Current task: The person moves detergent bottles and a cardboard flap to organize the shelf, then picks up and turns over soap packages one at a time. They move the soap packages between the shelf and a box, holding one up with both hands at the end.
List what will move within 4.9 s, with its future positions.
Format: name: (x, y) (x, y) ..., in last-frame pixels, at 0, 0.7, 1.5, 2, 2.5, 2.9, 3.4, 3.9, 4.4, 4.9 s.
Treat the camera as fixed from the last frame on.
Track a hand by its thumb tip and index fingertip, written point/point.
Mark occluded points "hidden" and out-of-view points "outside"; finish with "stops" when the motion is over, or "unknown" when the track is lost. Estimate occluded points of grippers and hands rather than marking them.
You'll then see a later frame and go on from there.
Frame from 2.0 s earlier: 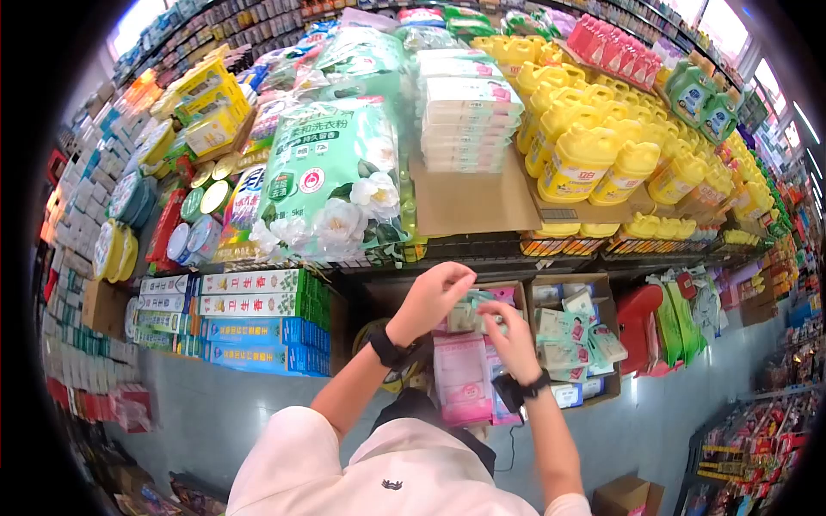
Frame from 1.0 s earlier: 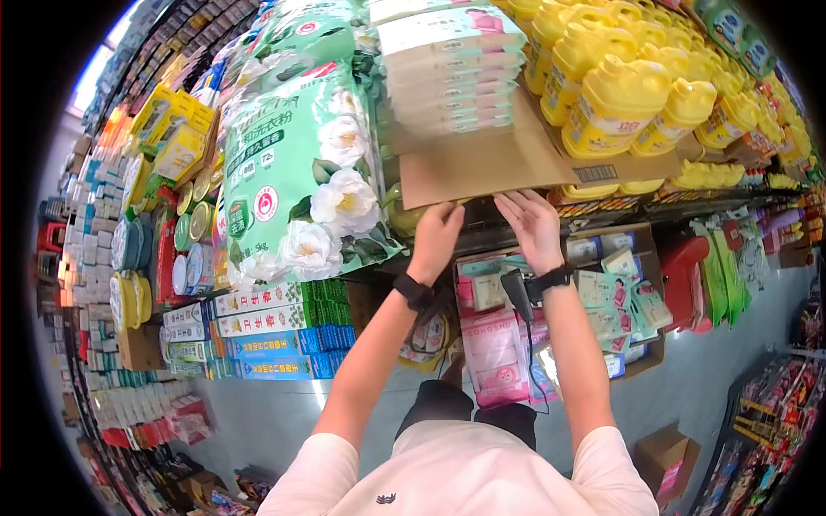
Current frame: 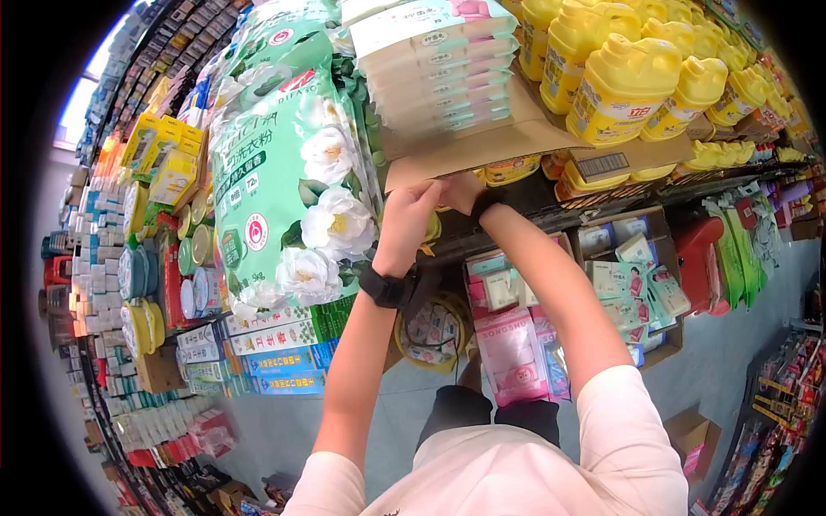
left hand: (438, 182)/(449, 184) (438, 191)/(446, 192) (461, 230)/(452, 207) (487, 329)/(480, 299) (498, 359)/(495, 333) (490, 371)/(485, 343) (488, 370)/(484, 343) (489, 370)/(486, 343) (486, 369)/(483, 346) (407, 422)/(401, 405)
right hand: (421, 189)/(421, 173) (438, 177)/(441, 166) (495, 248)/(489, 236) (569, 362)/(564, 349) (579, 383)/(573, 370) (571, 378)/(566, 366) (570, 379)/(566, 365) (570, 374)/(565, 362) (572, 375)/(566, 365) (565, 380)/(559, 372)

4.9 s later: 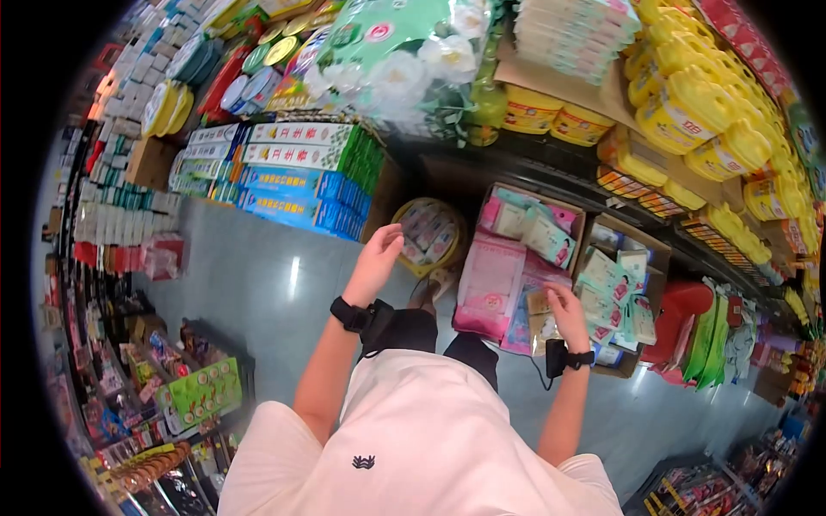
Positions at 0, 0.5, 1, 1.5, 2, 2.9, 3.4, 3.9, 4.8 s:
brown cardboard sheet: (558, 83) (558, 83) (558, 83) (558, 83) (558, 90) (582, 73) stops
left hand: (400, 239)/(401, 227) (354, 219)/(362, 209) (326, 201)/(336, 193) (350, 46)/(372, 30) (478, 71)/(483, 47) (528, 36)/(529, 34) (529, 34)/(529, 33) (526, 39)/(524, 37) (522, 49)/(522, 52)
right hand: (549, 293)/(545, 285) (474, 287)/(474, 279) (432, 262)/(436, 253) (645, 50)/(646, 49) (565, 91)/(579, 70) (550, 83)/(554, 69) (480, 95)/(499, 80) (486, 93)/(499, 84) (522, 89)/(521, 90)

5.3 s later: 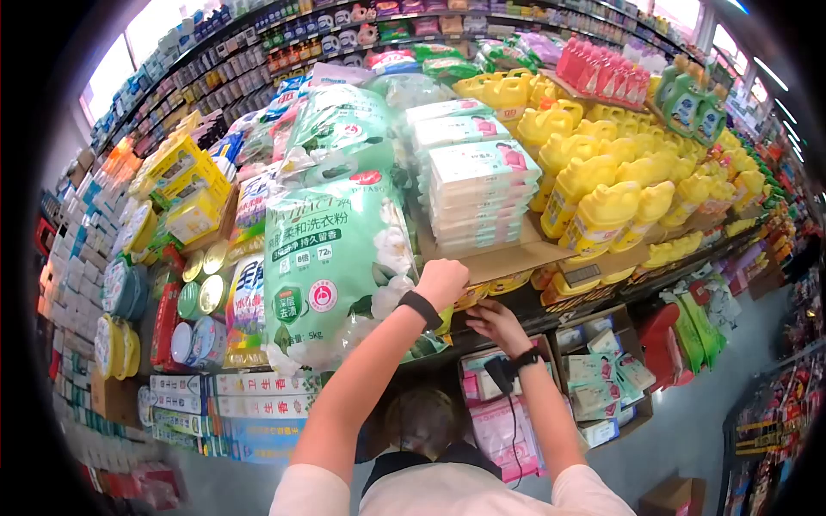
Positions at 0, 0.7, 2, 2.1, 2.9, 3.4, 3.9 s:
yellow detergent jug: (507, 98) (507, 98) (507, 98) (507, 98) (504, 101) (509, 88) (512, 51)
left hand: (460, 288)/(454, 285) (461, 294)/(461, 293) (476, 48)/(465, 49) (474, 23)/(458, 29) (502, 100)/(493, 88) (496, 75)/(494, 72) (512, 31)/(510, 22)
right hand: (483, 309)/(477, 302) (504, 436)/(496, 430) outside outside (515, 82)/(512, 80) (521, 74)/(519, 68) (563, 24)/(556, 12)

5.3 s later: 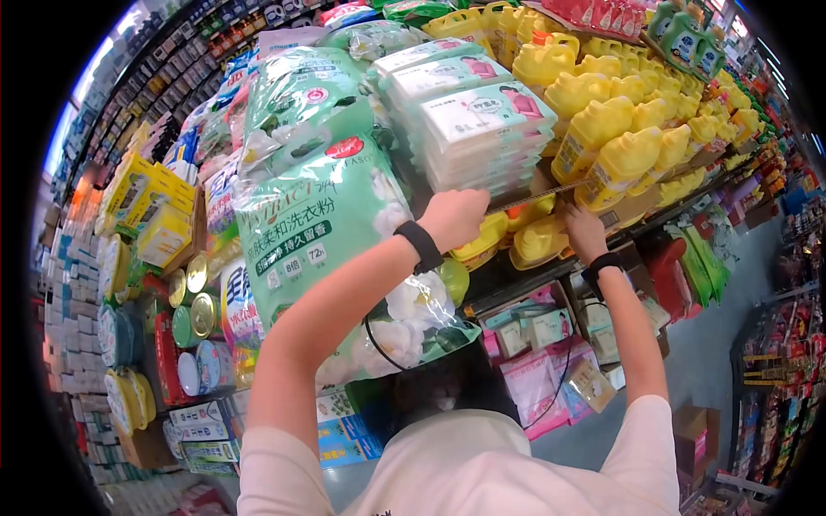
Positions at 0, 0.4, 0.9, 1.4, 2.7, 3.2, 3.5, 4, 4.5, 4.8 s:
brown cardboard sheet: (516, 197) (520, 197) (508, 223) (508, 223) (508, 223) (508, 223) (508, 223) (508, 223) (519, 214) (516, 201)
yellow detergent jug: (541, 241) (535, 241) (562, 241) stops
yellow detergent jug: (458, 30) (458, 30) (458, 30) (458, 30) (463, 30) (479, 24) outside (639, 138) (545, 302) (501, 262)
left hand: (472, 220)/(475, 213) (480, 222)/(478, 208) (513, 126)/(510, 121) outside (446, 25)/(435, 25) (468, 17)/(454, 12) outside (478, 154)/(446, 139) (476, 257)/(469, 242) (458, 230)/(458, 226)
right hand: (569, 229)/(563, 214) (563, 226)/(558, 212) (588, 177)/(565, 157) outside (465, 9)/(463, 9) (486, 17)/(487, 12) outside (708, 50)/(686, 28) (595, 276)/(587, 257) (536, 245)/(528, 232)

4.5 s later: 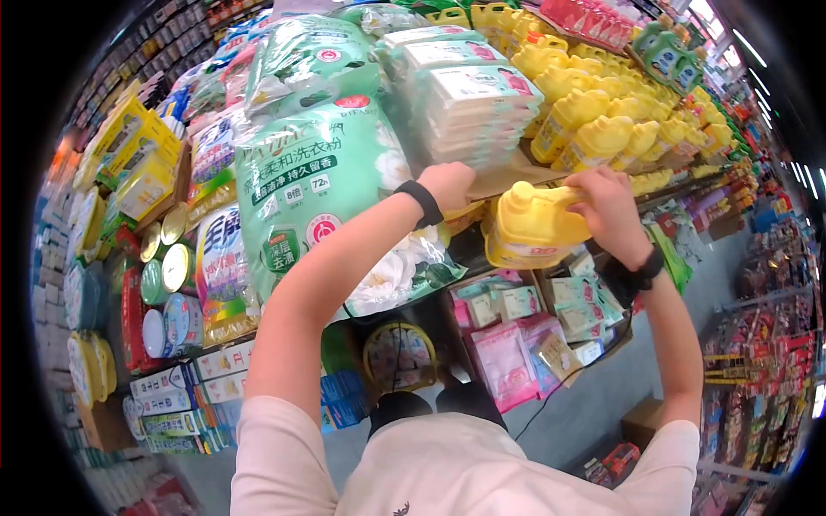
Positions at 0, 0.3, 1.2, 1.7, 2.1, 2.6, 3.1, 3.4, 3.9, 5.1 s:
brown cardboard sheet: (503, 177) (501, 166) (497, 165) (491, 168) (491, 168) (491, 168) (503, 165) (503, 164) (504, 164) (485, 172)
yellow detergent jug: (536, 228) (495, 200) (486, 211) (495, 210) (482, 213) (493, 218) (503, 211) (502, 210) (502, 208) (487, 217)
small green detergent bottle: (431, 244) (431, 244) (431, 244) (431, 244) (431, 244) (431, 244) (424, 236) (418, 235) (424, 237) (447, 251)
left hand: (469, 200)/(463, 188) (454, 175)/(453, 174) (473, 171)/(469, 155) (453, 215)/(450, 199) (459, 218)/(454, 201) (478, 224)/(474, 205) (474, 208)/(469, 190) (471, 207)/(469, 189) (474, 206)/(470, 188) (472, 224)/(461, 210)
right hand: (579, 204)/(573, 186) (525, 188)/(520, 174) (491, 194)/(484, 181) (514, 217)/(526, 179) (502, 234)/(513, 223) (508, 235)/(516, 229) (446, 256)/(445, 234) (427, 236)/(421, 212) (434, 246)/(425, 229) (502, 235)/(514, 218)

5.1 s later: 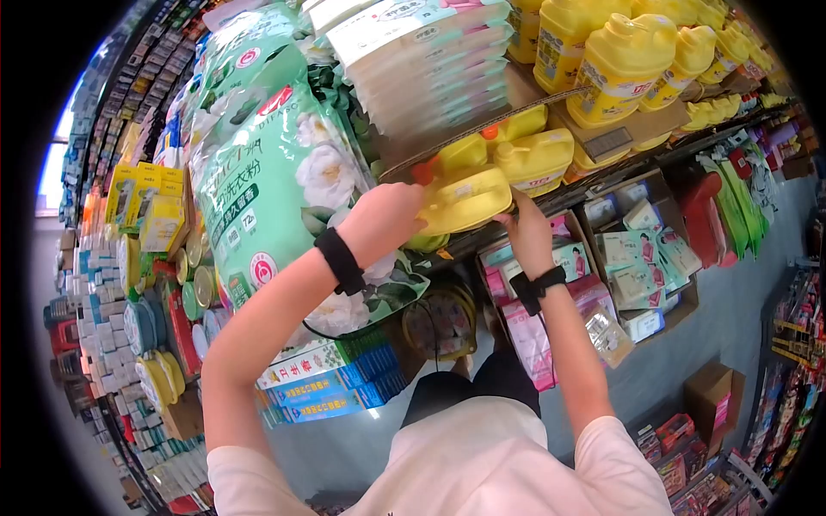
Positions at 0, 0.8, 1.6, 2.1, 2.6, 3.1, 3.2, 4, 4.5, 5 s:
brown cardboard sheet: (471, 125) (471, 125) (471, 125) (471, 125) (471, 125) (489, 126) (479, 132) (487, 165) (477, 163) (494, 111)
yellow detergent jug: (536, 160) (543, 167) (539, 175) (546, 176) (561, 185) (550, 225) (550, 225) (550, 225) (550, 225) (552, 196)
yellow detergent jug: (463, 200) (478, 200) (477, 201) (483, 202) stops
left hand: (427, 225)/(409, 207) (447, 222)/(436, 209) (447, 203)/(443, 192) (496, 174)/(491, 170) (492, 179)/(482, 167) (470, 210)/(466, 154) (464, 213)/(459, 160) (477, 239)/(474, 220) (482, 229)/(478, 217) (440, 139)/(437, 133)
right hand: (499, 214)/(512, 188) (551, 157)/(542, 138) (544, 146)/(534, 139) (545, 158)/(545, 144) (549, 144)/(542, 138) (553, 144)/(546, 133) (566, 153)/(558, 132) (553, 225)/(541, 202) (554, 196)/(544, 165) (550, 206)/(545, 179)

